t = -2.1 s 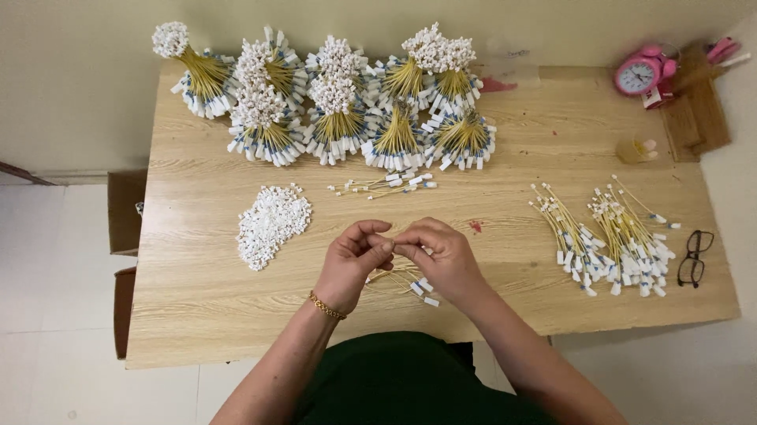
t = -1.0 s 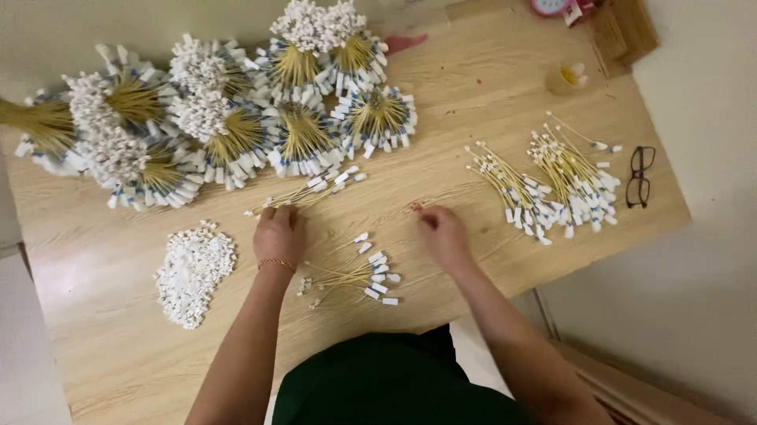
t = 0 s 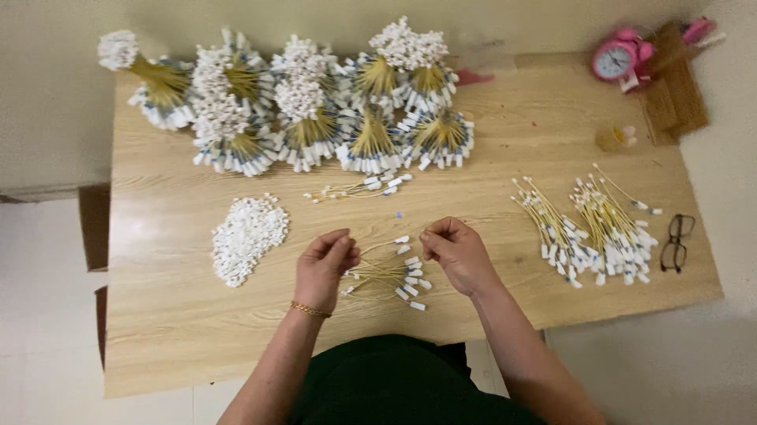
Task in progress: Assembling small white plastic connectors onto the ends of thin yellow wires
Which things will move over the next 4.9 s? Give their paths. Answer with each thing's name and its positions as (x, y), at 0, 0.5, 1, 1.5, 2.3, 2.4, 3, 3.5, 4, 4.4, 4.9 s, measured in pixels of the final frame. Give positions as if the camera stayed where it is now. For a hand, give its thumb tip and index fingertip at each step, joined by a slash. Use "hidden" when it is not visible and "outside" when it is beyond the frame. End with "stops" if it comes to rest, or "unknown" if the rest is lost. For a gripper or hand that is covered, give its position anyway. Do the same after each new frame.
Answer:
yellow wire with white connector: (376, 230) (398, 235) (394, 227) (404, 241) (416, 247) (412, 249) (406, 254) (402, 254) (394, 254) (387, 248) (379, 243)
left hand: (347, 241)/(347, 234) (353, 241)/(356, 232) (358, 244)/(360, 233) (366, 249)/(369, 239) (374, 257)/(370, 236) (375, 257)/(371, 235) (370, 252)/(367, 227) (367, 254)/(363, 228) (358, 255)/(351, 227) (354, 250)/(348, 227) (344, 200)/(344, 191)
right hand: (422, 236)/(428, 232) (397, 252)/(397, 247) (395, 256)/(391, 248) (390, 260)/(389, 249) (382, 258)/(379, 257) (381, 256)/(379, 252) (382, 255)/(377, 244) (377, 256)/(376, 248) (371, 257)/(366, 249) (382, 248)/(375, 243) (434, 238)/(431, 231)

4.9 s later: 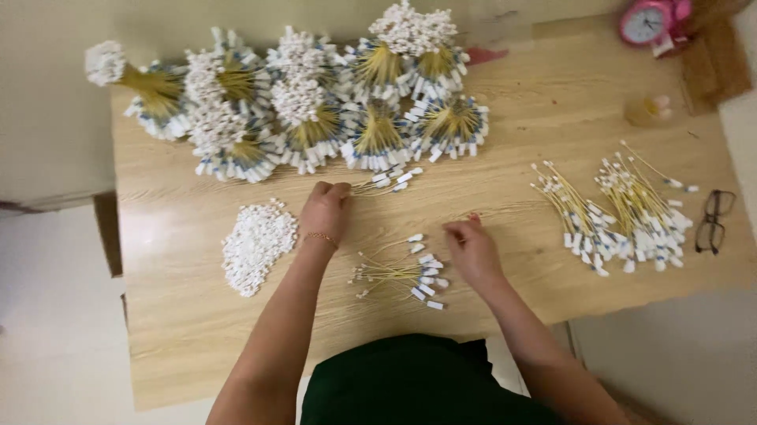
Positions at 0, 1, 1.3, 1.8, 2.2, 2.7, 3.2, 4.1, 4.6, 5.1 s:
yellow wire with white connector: hidden (350, 190) (351, 191) (346, 202) (352, 204) (353, 208) (396, 229) (411, 251) (411, 252) (406, 267)
left hand: (350, 201)/(350, 190) (322, 208)/(319, 199) (326, 206)/(323, 198) (330, 229)/(327, 220) (333, 235)/(321, 221) (322, 226)/(316, 222) (350, 241)/(351, 232) (373, 255)/(366, 231) (372, 253)/(367, 229) (378, 274)/(373, 248)
right hand: (447, 236)/(444, 228) (478, 210)/(482, 210) (490, 222)/(496, 219) (447, 231)/(443, 225) (426, 263)/(422, 257) (423, 259)/(419, 254) (379, 265)/(378, 249) (378, 265)/(374, 262) (380, 262)/(375, 254) (381, 280)/(379, 273)

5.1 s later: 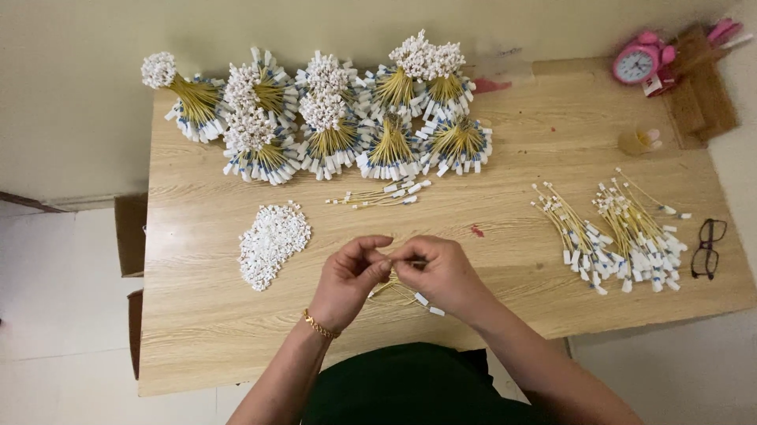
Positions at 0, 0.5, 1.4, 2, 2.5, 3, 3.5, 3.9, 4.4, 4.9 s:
yellow wire with white connector: (416, 262) (397, 246) (397, 249) (397, 249) (397, 249) hidden hidden hidden hidden hidden
yellow wire with white connector: hidden hidden (356, 215) (388, 237) (396, 245) (434, 235) (443, 244) (441, 255) (426, 266) (409, 285)
left hand: (390, 265)/(387, 242) (345, 226)/(344, 215) (339, 239)/(335, 236) (357, 248)/(355, 244) (368, 255)/(367, 248) (387, 251)/(385, 241) (396, 263)/(389, 245) (399, 266)/(393, 247) (392, 263)/(388, 244) (371, 297)/(370, 280)
right hand: (393, 269)/(392, 262) (407, 253)/(397, 241) (481, 243)/(484, 240) (491, 234)/(490, 233) (481, 237)/(485, 237) (416, 262)/(416, 246) (403, 260)/(407, 255) (403, 266)/(407, 257) (403, 266)/(399, 259) (379, 294)/(372, 291)

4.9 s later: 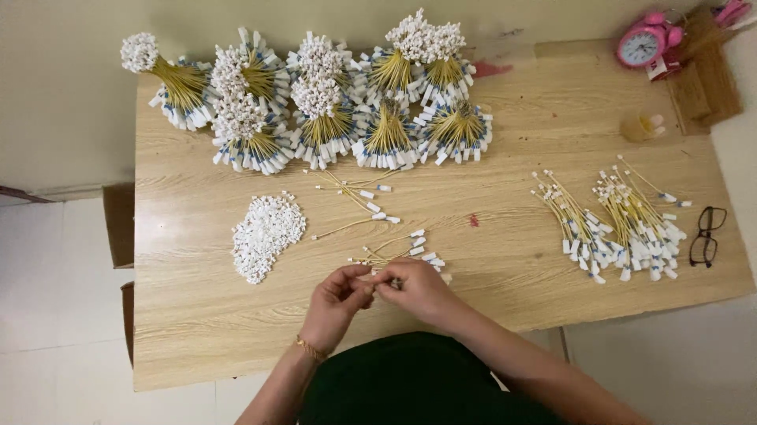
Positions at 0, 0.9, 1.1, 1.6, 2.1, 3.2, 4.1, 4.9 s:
yellow wire with white connector: (349, 226) (354, 225) (363, 224) (394, 239) (405, 235) (413, 250) (424, 252) (421, 255)
left hand: (371, 290)/(369, 273) (326, 236)/(323, 236) (338, 239)/(337, 236) (363, 244)/(362, 238) (379, 236)/(381, 230) (377, 239)/(375, 236) (386, 244)/(384, 233) (386, 245)/(385, 233)
right hand: (379, 287)/(372, 284) (478, 228)/(486, 226) (488, 233)/(491, 228) (473, 225)/(478, 227) (458, 230)/(461, 218) (409, 254)/(407, 243) (398, 254)/(400, 248) (399, 257)/(397, 249)

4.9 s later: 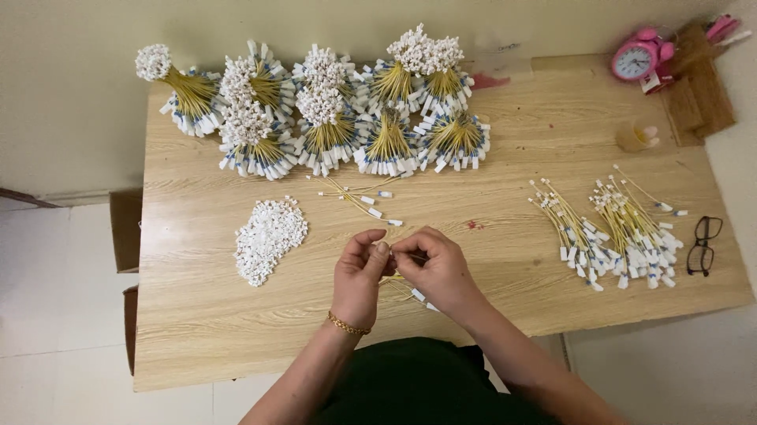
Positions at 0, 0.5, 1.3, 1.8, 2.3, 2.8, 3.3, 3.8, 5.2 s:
yellow wire with white connector: (419, 256) (414, 248) (391, 253) hidden hidden hidden hidden hidden hidden
yellow wire with white connector: (358, 195) (358, 195) (358, 195) (361, 188) (377, 202) (380, 221) (390, 231) (393, 232) (407, 243)
left hand: (384, 246)/(383, 234) (380, 241)/(377, 226) (341, 226)/(340, 218) (323, 199)/(320, 197) (341, 235)/(343, 231) (351, 253)/(354, 244) (360, 256)/(363, 250) (362, 257)/(364, 252) (374, 245)/(372, 235)
right hand: (396, 256)/(395, 248) (394, 251)/(388, 243) (382, 258)/(377, 250) (495, 241)/(498, 236) (474, 227)/(479, 228) (477, 235)/(478, 226) (479, 233)/(483, 231) (478, 233)/(478, 230) (400, 252)/(399, 242)

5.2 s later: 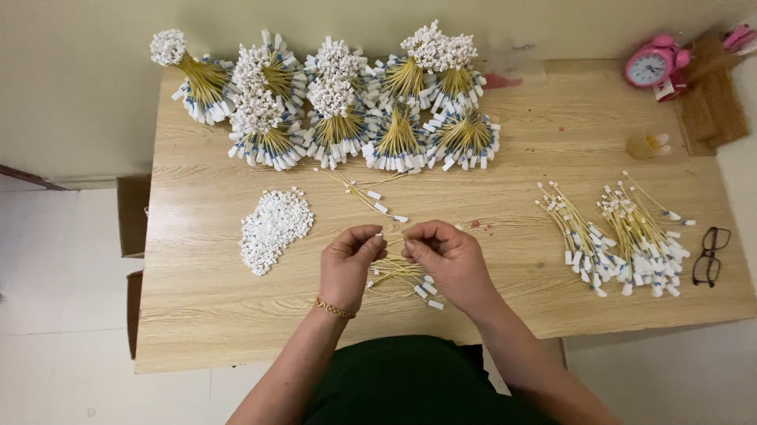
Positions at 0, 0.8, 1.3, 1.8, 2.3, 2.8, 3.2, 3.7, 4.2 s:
yellow wire with white connector: (414, 237) (435, 239) (427, 249) (425, 251) (400, 246) hidden hidden hidden hidden
left hand: (380, 238)/(379, 228) (391, 247)/(385, 231) (387, 248)/(383, 230) (392, 248)/(385, 227) (354, 219)/(355, 211) (350, 192)/(350, 189) (357, 197)/(358, 191) (362, 200)/(363, 197) (353, 197)/(352, 190)
right hand: (406, 246)/(406, 235) (397, 246)/(393, 244) (395, 250)/(393, 247) (405, 255)/(403, 246) (392, 254)/(384, 248) (519, 267)/(524, 262) (493, 234)/(496, 230) (501, 241)/(502, 243) (500, 249)/(496, 247)

